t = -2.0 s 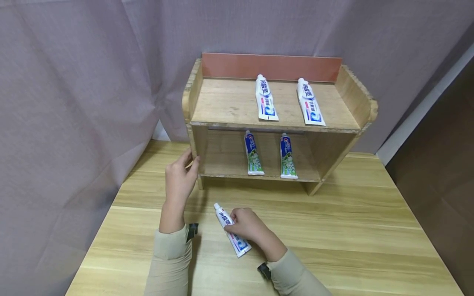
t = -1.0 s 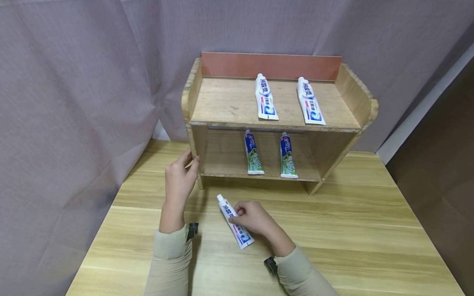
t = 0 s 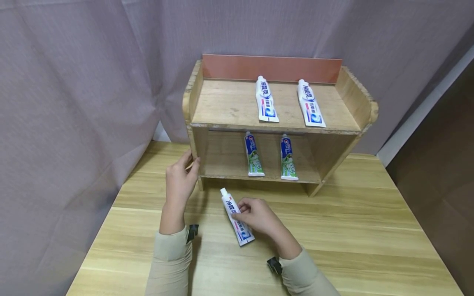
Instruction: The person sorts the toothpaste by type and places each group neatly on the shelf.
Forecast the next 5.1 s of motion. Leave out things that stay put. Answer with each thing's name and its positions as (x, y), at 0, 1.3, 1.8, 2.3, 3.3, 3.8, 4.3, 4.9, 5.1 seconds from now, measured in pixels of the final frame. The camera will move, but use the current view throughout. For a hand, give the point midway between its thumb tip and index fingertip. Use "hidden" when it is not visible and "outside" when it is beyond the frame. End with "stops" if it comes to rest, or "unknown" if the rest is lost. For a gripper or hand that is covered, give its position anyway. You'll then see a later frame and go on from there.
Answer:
white toothpaste tube with blue lettering: (237, 218) (237, 211) (238, 208) (237, 204) (238, 200) (238, 197) (238, 193) (239, 187) (239, 186)
right hand: (242, 213) (243, 206) (244, 204) (243, 201) (244, 196) (244, 193) (245, 190) (245, 186) (245, 184)

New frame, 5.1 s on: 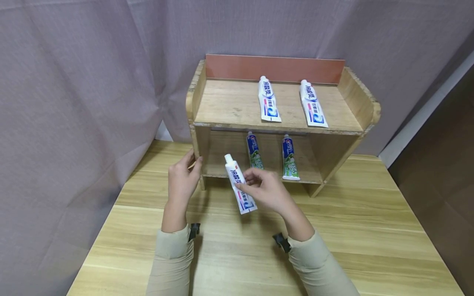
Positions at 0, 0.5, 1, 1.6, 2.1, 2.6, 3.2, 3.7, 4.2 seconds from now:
white toothpaste tube with blue lettering: (241, 185) (240, 180) (240, 176) (241, 171) (242, 165) (243, 161) (241, 151) (237, 135) (232, 114)
right hand: (246, 184) (246, 178) (247, 174) (248, 169) (249, 164) (250, 159) (248, 150) (245, 133) (240, 113)

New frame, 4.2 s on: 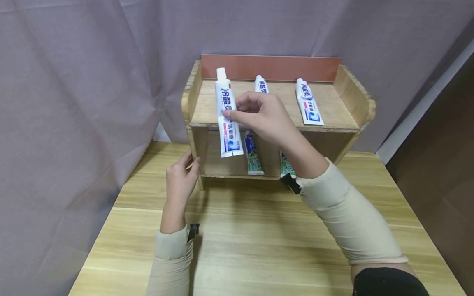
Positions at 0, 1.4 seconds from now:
white toothpaste tube with blue lettering: (227, 114) (219, 93)
right hand: (236, 113) (228, 89)

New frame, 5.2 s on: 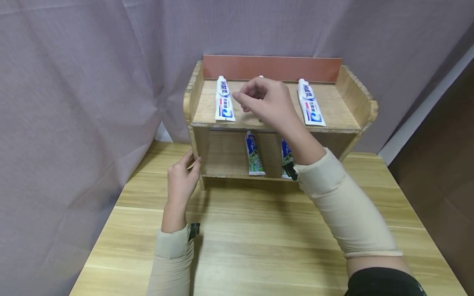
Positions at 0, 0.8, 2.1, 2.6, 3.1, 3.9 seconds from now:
right hand: (245, 96) (256, 110) (281, 139) (290, 147) (297, 161) (299, 170)

